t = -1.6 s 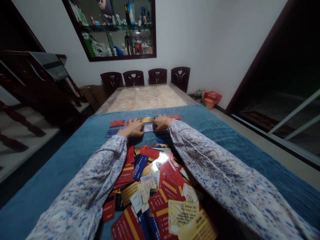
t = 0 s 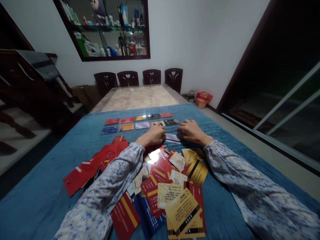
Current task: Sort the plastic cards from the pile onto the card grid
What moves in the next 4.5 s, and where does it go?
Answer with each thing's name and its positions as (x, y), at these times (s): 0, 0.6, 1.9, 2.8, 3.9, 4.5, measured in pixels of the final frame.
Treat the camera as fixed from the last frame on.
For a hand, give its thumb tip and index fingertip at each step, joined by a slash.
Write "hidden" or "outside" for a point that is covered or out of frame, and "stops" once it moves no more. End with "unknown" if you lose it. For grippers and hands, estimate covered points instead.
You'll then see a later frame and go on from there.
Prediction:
left hand: (164, 137)/(164, 138) (166, 141)/(167, 141) (164, 133)/(169, 130) (166, 138)/(168, 132) stops
right hand: (179, 133)/(178, 133) (176, 143)/(176, 139) (181, 131)/(178, 130) (181, 137)/(178, 129) stops

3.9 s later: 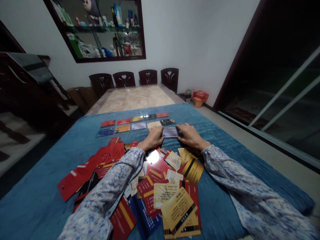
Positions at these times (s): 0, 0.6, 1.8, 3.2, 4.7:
pale lavender card: (170, 132) (169, 131) (146, 126) (138, 125) (138, 126)
left hand: (162, 138)/(164, 132) (161, 137)/(163, 131) (139, 132)/(141, 128) (133, 132)/(133, 131) (133, 132)/(135, 130)
right hand: (178, 136)/(174, 128) (177, 136)/(175, 130) (154, 131)/(153, 125) (146, 129)/(145, 127) (147, 130)/(145, 127)

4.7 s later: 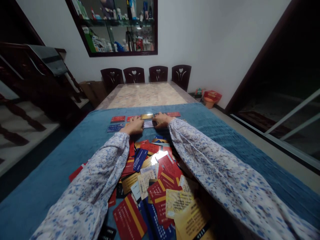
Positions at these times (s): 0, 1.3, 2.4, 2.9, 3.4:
red card with gold emblem: hidden hidden (93, 173) (87, 176) (96, 169)
left hand: (142, 129)/(144, 127) (128, 135)/(132, 129) (87, 170)/(91, 165) (83, 179)/(85, 180) (98, 173)/(98, 168)
right hand: (156, 128)/(154, 125) (150, 128)/(148, 124) (106, 167)/(102, 164) (101, 178)/(97, 175) (106, 166)/(105, 162)

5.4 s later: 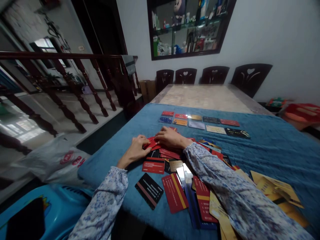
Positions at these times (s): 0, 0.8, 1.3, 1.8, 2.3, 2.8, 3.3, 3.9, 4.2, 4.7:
red card with gold emblem: (152, 143) (153, 137) (152, 136) (152, 135) (151, 133) (152, 132) (153, 132) (160, 125) (168, 117) (179, 112)
right hand: (156, 143)/(154, 141) (159, 134)/(156, 135) (160, 134)/(155, 130) (160, 136)/(153, 130) (160, 137)/(155, 127) (159, 136)/(156, 127) (159, 137)/(157, 128) (167, 131)/(166, 125) (174, 123)/(174, 118) (184, 116)/(184, 113)

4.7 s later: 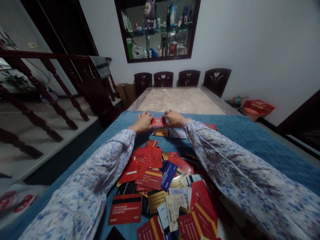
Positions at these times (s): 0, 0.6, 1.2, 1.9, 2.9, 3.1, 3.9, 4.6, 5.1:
left hand: (152, 126)/(154, 122) (154, 127)/(156, 125) (154, 128)/(156, 126) (154, 126)/(156, 127) (134, 141)/(138, 143) (129, 147)/(133, 149) (121, 173)/(123, 164) (122, 180)/(125, 166) (120, 174)/(121, 170)
right hand: (164, 126)/(164, 122) (165, 128)/(165, 125) (166, 127)/(166, 124) (166, 127)/(165, 125) (155, 131)/(155, 134) (150, 138)/(150, 140) (134, 175)/(131, 163) (136, 172)/(135, 167) (134, 168)/(138, 169)

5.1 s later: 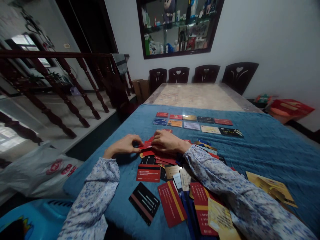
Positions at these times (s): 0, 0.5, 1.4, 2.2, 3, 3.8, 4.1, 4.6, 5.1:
red card with gold emblem: (146, 146) (146, 141) (150, 136) (151, 133) (152, 130) (157, 126) (164, 121) (173, 116) (175, 115)
left hand: (142, 150)/(142, 148) (141, 141)/(142, 143) (142, 136)/(145, 135) (145, 136)/(149, 130) (146, 135)/(149, 126) (152, 130)/(155, 123) (158, 125)/(162, 119) (168, 119)/(170, 116) (169, 117)/(170, 116)
right hand: (152, 147)/(155, 149) (154, 136)/(155, 141) (156, 137)/(155, 133) (159, 134)/(155, 128) (158, 133)/(157, 125) (164, 130)/(164, 124) (172, 125)/(171, 120) (180, 120)/(180, 116) (180, 119)/(180, 116)

